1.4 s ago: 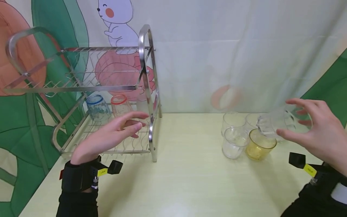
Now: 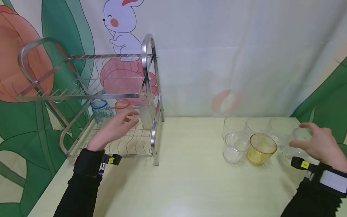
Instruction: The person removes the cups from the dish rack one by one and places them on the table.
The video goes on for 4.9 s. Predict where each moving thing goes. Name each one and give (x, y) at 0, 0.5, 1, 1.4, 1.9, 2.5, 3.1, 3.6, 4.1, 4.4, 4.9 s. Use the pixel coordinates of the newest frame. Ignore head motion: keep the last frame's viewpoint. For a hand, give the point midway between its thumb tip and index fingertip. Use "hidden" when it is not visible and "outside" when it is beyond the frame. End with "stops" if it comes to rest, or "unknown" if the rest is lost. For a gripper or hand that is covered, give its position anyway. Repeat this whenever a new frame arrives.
clear faceted cup: (297, 143) (289, 149) (285, 149) (283, 149) (282, 148) (286, 150) (288, 152) stops
frosted textured cup: (146, 115) (146, 115) (146, 115) (145, 114) (146, 113) (146, 113) (144, 113) (143, 114) (136, 116) (128, 120) (119, 122)
left hand: (139, 116) (142, 106) (150, 101) (150, 103) (149, 105) (150, 106) (148, 105) (145, 104) (132, 108) (121, 113) (110, 117)
right hand: (279, 131) (272, 137) (267, 137) (265, 136) (264, 136) (265, 137) (271, 126) (261, 119) (254, 120) (246, 120) (222, 120)

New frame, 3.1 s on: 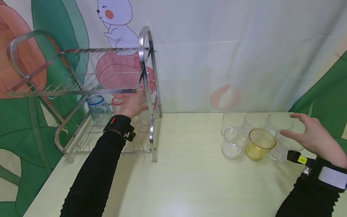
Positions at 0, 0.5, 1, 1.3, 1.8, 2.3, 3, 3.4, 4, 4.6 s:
frosted textured cup: (142, 108) (140, 109) (134, 112) (127, 115) (116, 117) (119, 117) (140, 122) (150, 122) (165, 120) (173, 119)
left hand: (146, 100) (142, 100) (129, 104) (118, 109) (107, 113) (109, 113) (129, 113) (136, 113) (151, 111) (159, 111)
right hand: (269, 120) (260, 114) (253, 115) (245, 115) (221, 115) (209, 116) (197, 115) (183, 118) (172, 118) (177, 116)

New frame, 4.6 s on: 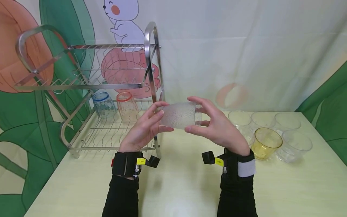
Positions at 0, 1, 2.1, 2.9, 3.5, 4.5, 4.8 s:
frosted textured cup: (178, 116) (180, 118) (224, 141) (234, 157) (236, 158) (238, 160) (239, 163)
left hand: (164, 108) (164, 110) (153, 111) (140, 110) (132, 98) stops
right hand: (181, 114) (182, 115) (213, 133) (220, 150) (221, 151) (224, 153) (224, 146)

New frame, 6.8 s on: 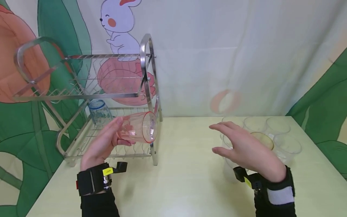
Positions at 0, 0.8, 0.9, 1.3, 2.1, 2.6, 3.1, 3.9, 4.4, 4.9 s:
pink translucent cup: (138, 127) (167, 131) (171, 132) (178, 134) (188, 133) (195, 132) (215, 127) (244, 131) (262, 131) (277, 135)
left hand: (129, 118) (156, 120) (158, 121) (166, 121) (173, 121) (176, 122) (156, 118) (119, 109) (104, 101) (105, 102)
right hand: (204, 135) (187, 134) (185, 134) (182, 135) (184, 131) (193, 131) (212, 125) (231, 129) (245, 129) (260, 132)

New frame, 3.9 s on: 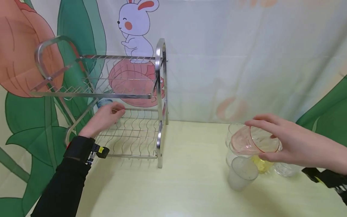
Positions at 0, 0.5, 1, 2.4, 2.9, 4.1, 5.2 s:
pink translucent cup: (255, 139) (272, 139) (286, 144) (280, 173) (274, 178) (269, 177) (276, 175)
blue translucent cup: (106, 105) (106, 105) (111, 112) (115, 112) (114, 113) (112, 115) (115, 117)
left hand: (127, 109) (114, 101) (114, 101) (116, 103) (116, 105) (115, 107) (116, 110)
right hand: (240, 136) (255, 137) (269, 141) (262, 168) (255, 170) (249, 167) (243, 155)

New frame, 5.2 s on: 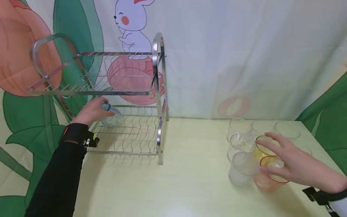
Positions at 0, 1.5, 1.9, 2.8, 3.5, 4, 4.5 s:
blue translucent cup: (112, 115) (141, 130) (147, 130) (173, 124) (182, 123) (185, 124) (195, 123)
left hand: (116, 107) (132, 120) (137, 119) (158, 114) (167, 115) (169, 115) (173, 116)
right hand: (245, 152) (206, 123) (197, 120) (178, 123) (181, 122) (183, 122) (191, 122)

